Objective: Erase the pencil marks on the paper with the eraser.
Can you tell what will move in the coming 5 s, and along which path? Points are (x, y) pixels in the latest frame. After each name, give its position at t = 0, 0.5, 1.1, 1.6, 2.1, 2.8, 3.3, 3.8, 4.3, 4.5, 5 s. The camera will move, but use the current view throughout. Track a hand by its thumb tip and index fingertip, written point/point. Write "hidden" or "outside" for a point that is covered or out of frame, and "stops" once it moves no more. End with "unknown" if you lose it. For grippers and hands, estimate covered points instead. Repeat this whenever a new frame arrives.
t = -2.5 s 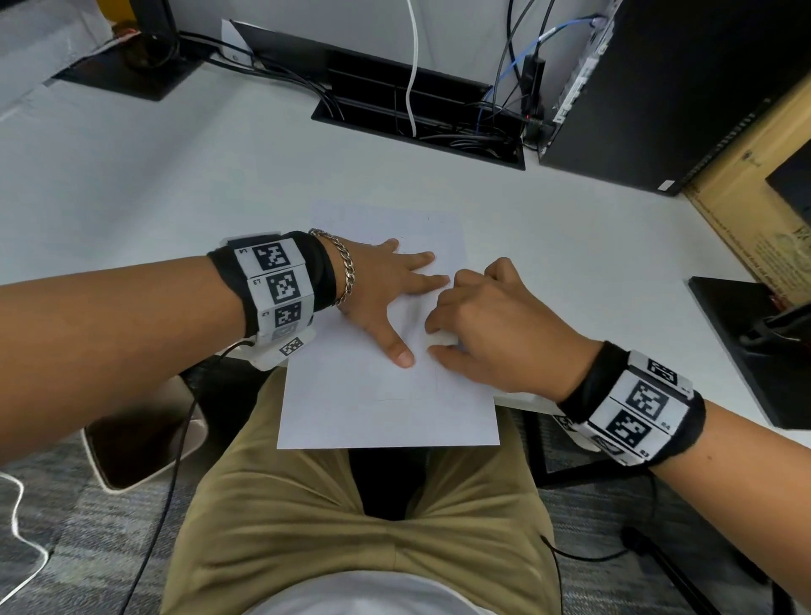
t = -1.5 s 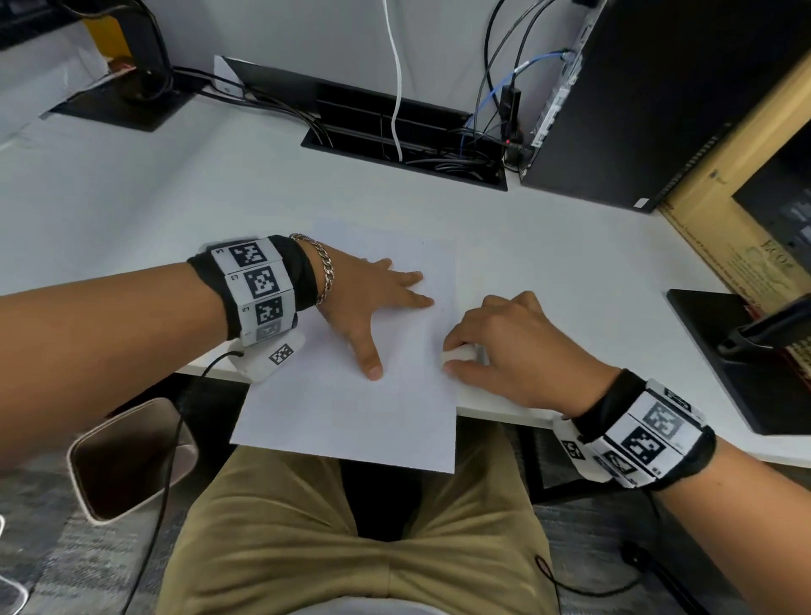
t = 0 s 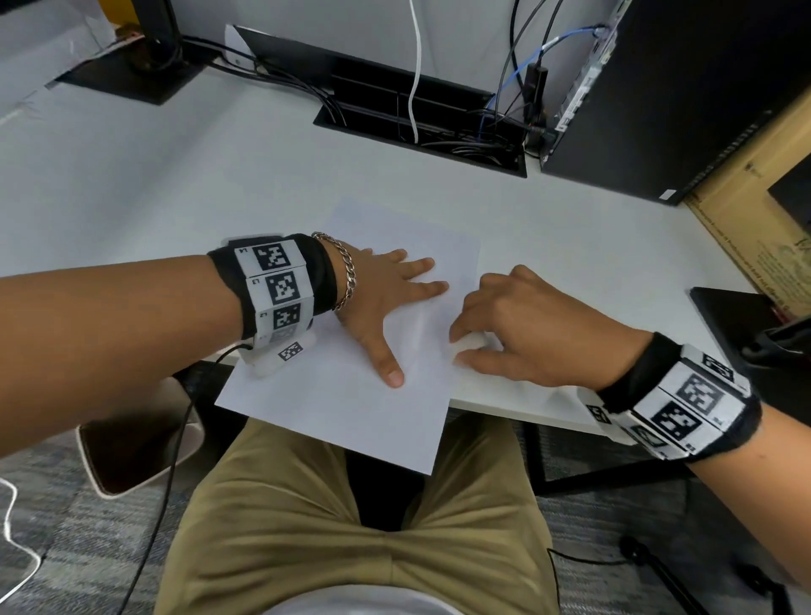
white sheet of paper: (374, 321) (373, 319) (374, 320) (373, 320) (374, 320) (355, 330) (363, 347) (379, 351) stops
small white eraser: (470, 344) (464, 316) (461, 338) (461, 325) (464, 350) (505, 329) (474, 331) (462, 300) (446, 320) (458, 305) (449, 315)
left hand: (396, 380)/(441, 279) (421, 375)/(448, 281) (422, 379)/(446, 281) (423, 380)/(448, 282) (422, 381)/(448, 279) (391, 361)/(422, 264) (380, 351)/(393, 272) (398, 361)/(436, 284) stops
right hand: (457, 354)/(449, 337) (449, 324)/(447, 307) (450, 349)/(442, 332) (448, 340)/(445, 324) (453, 362)/(447, 345) (487, 331)/(488, 325) (460, 336)/(456, 324) (450, 305)/(453, 306) (432, 322)/(436, 316) (442, 307)/(445, 301) (435, 316)/(441, 314)

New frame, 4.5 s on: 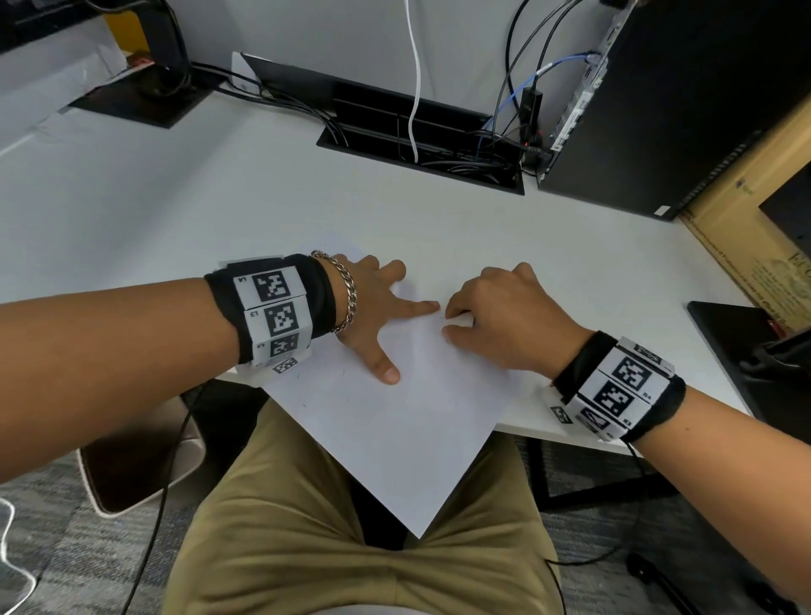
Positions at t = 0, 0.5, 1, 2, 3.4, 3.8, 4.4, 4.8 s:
white sheet of paper: (381, 368) (382, 368) (382, 370) (383, 366) (377, 365) (384, 344) (404, 351) (400, 350)
small white eraser: (459, 321) (451, 331) (473, 339) (468, 313) (489, 351) (489, 382) (447, 320) (422, 322)
left hand: (399, 379)/(436, 301) (399, 380)/(436, 301) (396, 379)/(435, 299) (397, 382)/(436, 299) (391, 385)/(394, 298) (388, 380)/(412, 287) (393, 381)/(405, 288) (389, 383)/(414, 289)
right hand: (443, 323)/(446, 317) (437, 333)/(443, 330) (456, 339)/(458, 333) (454, 318)/(455, 316) (477, 351)/(473, 339) (473, 381)/(470, 369) (433, 328)/(433, 314) (414, 331)/(417, 318)

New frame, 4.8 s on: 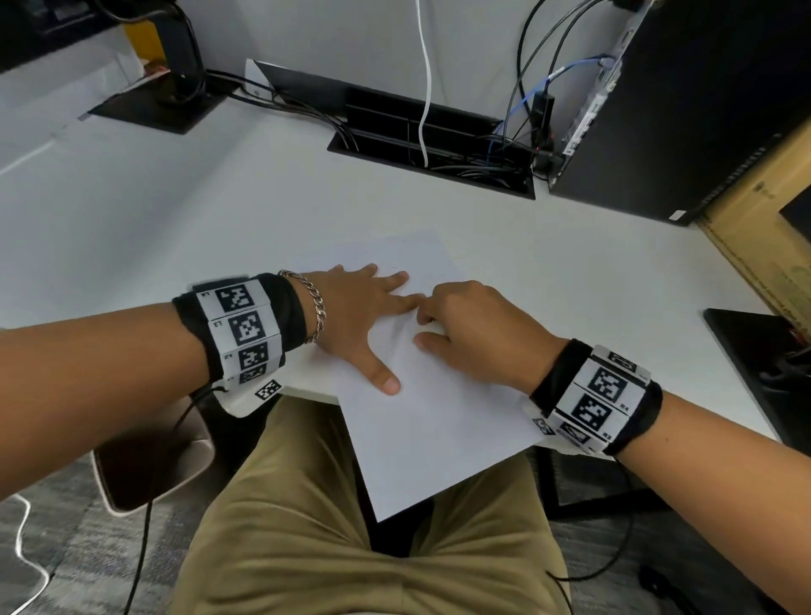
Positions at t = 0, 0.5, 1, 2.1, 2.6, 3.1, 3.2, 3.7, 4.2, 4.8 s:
small white eraser: (431, 327) (444, 313) (432, 338) (444, 318) (458, 335) (442, 326) (442, 330) (449, 340) (441, 330) (448, 354)
left hand: (396, 389)/(422, 294) (399, 388)/(421, 290) (399, 389)/(421, 291) (396, 389)/(420, 292) (375, 373)/(421, 276) (394, 392)/(435, 298) stops
right hand: (422, 337)/(425, 323) (431, 318)/(439, 311) (423, 343)/(435, 342) (429, 323)/(435, 316) (443, 341)/(447, 332) (436, 334)/(427, 320) (439, 338)/(429, 325) (450, 348)/(435, 337) (441, 334)/(427, 320) (447, 353)/(445, 351)

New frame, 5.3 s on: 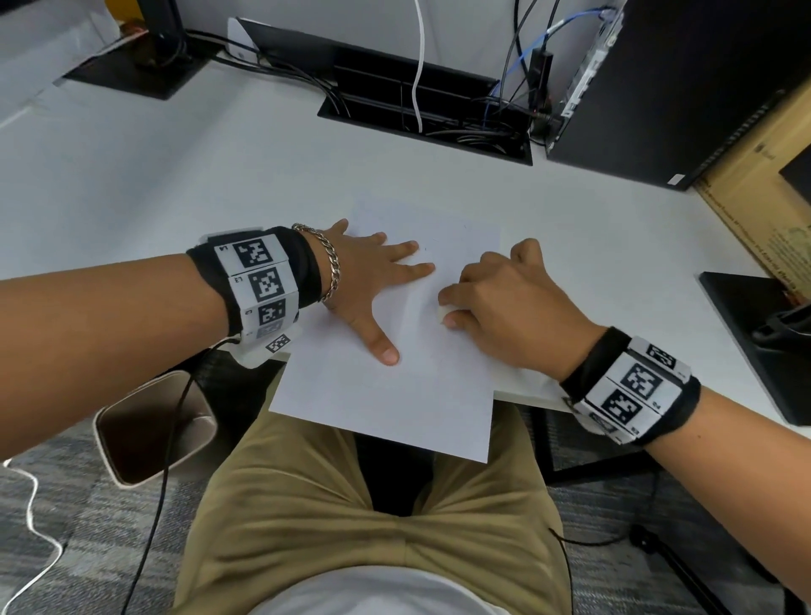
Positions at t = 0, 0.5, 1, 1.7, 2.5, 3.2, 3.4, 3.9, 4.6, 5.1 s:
white sheet of paper: (403, 317) (404, 311) (416, 310) (415, 310) (419, 307) (417, 305) (420, 306) (416, 307) (416, 305) (402, 309)
small white eraser: (450, 311) (450, 324) (464, 305) (456, 309) (465, 300) (481, 303) (481, 294) (475, 291) (477, 293) (479, 300)
left hand: (396, 361)/(428, 261) (406, 359)/(428, 257) (423, 351)/(420, 249) (401, 357)/(438, 259) (408, 356)/(436, 255) (421, 351)/(421, 261) (414, 356)/(438, 257) (413, 356)/(439, 256) (413, 355)/(438, 255) (391, 348)/(433, 244)
right hand: (448, 309)/(452, 311) (450, 319)/(456, 324) (457, 304)/(449, 301) (454, 304)/(453, 306) (463, 295)/(460, 298) (473, 300)/(468, 293) (471, 293)/(469, 288) (469, 291)/(474, 293) (475, 292)/(484, 303) (466, 303)/(469, 291)

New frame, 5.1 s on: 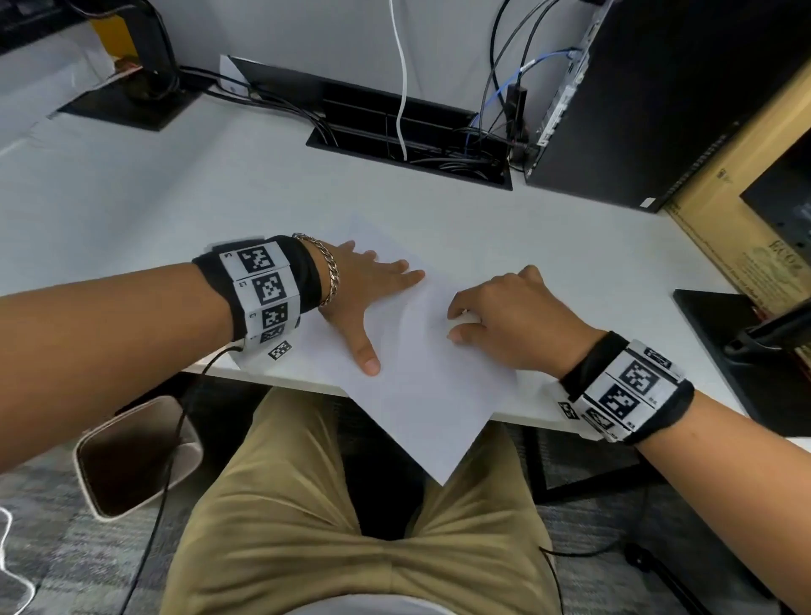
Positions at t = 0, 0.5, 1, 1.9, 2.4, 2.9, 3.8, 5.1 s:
white sheet of paper: (388, 331) (403, 325) (408, 322) (406, 322) (409, 322) (409, 323) (407, 321) (413, 329)
small white eraser: (463, 321) (439, 312) (408, 315) (404, 333) (407, 330) (411, 326) (417, 335) (469, 337)
left hand: (377, 369)/(418, 267) (379, 358)/(407, 272) (371, 368)/(404, 276) (372, 370)/(403, 278) (372, 369)/(403, 277) (371, 369)/(402, 276) (372, 368)/(402, 276) (381, 351)/(384, 263)
right hand: (450, 323)/(452, 312) (430, 317)/(423, 303) (409, 320)/(398, 307) (412, 336)/(404, 334) (415, 333)/(394, 327) (413, 335)/(400, 326) (416, 343)/(404, 334) (463, 343)/(455, 331)

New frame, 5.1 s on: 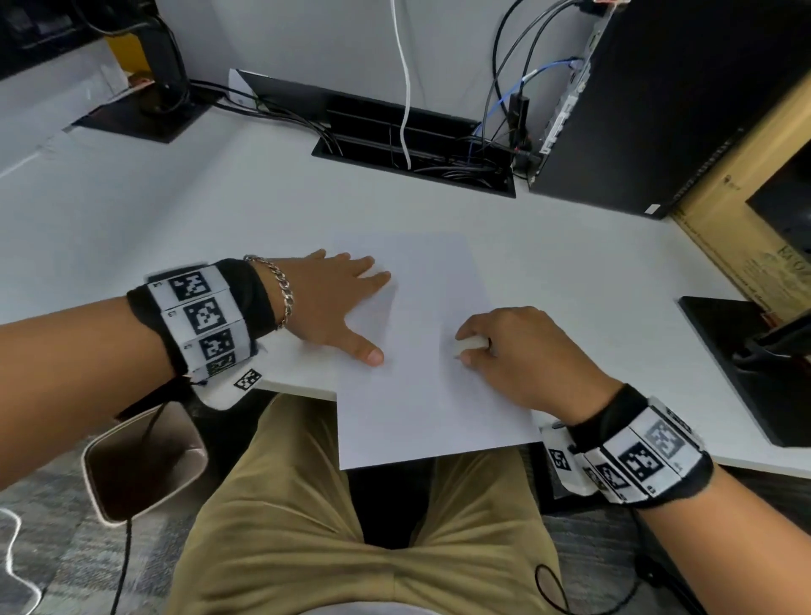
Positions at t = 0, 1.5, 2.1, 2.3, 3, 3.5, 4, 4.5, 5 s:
white sheet of paper: (416, 336) (428, 334) (426, 335) (426, 335) (426, 334) (423, 333) (392, 316) (399, 314) (392, 318)
small white eraser: (471, 344) (375, 321) (372, 310) (369, 334) (367, 327) (417, 355) (458, 321) (414, 310) (392, 336)
left hand: (383, 358)/(387, 270) (354, 384)/(364, 279) (352, 389)/(362, 281) (351, 390)/(362, 281) (351, 391)/(364, 283) (363, 381)/(358, 283) (365, 360)/(381, 298) (359, 361)/(409, 282) (356, 360)/(406, 283)
right hand: (465, 350)/(457, 338) (367, 330)/(362, 315) (366, 320)/(361, 306) (364, 346)/(358, 334) (363, 339)/(354, 325) (410, 365)/(401, 349) (455, 332)/(442, 321) (408, 317)/(404, 309) (389, 346)/(387, 338)

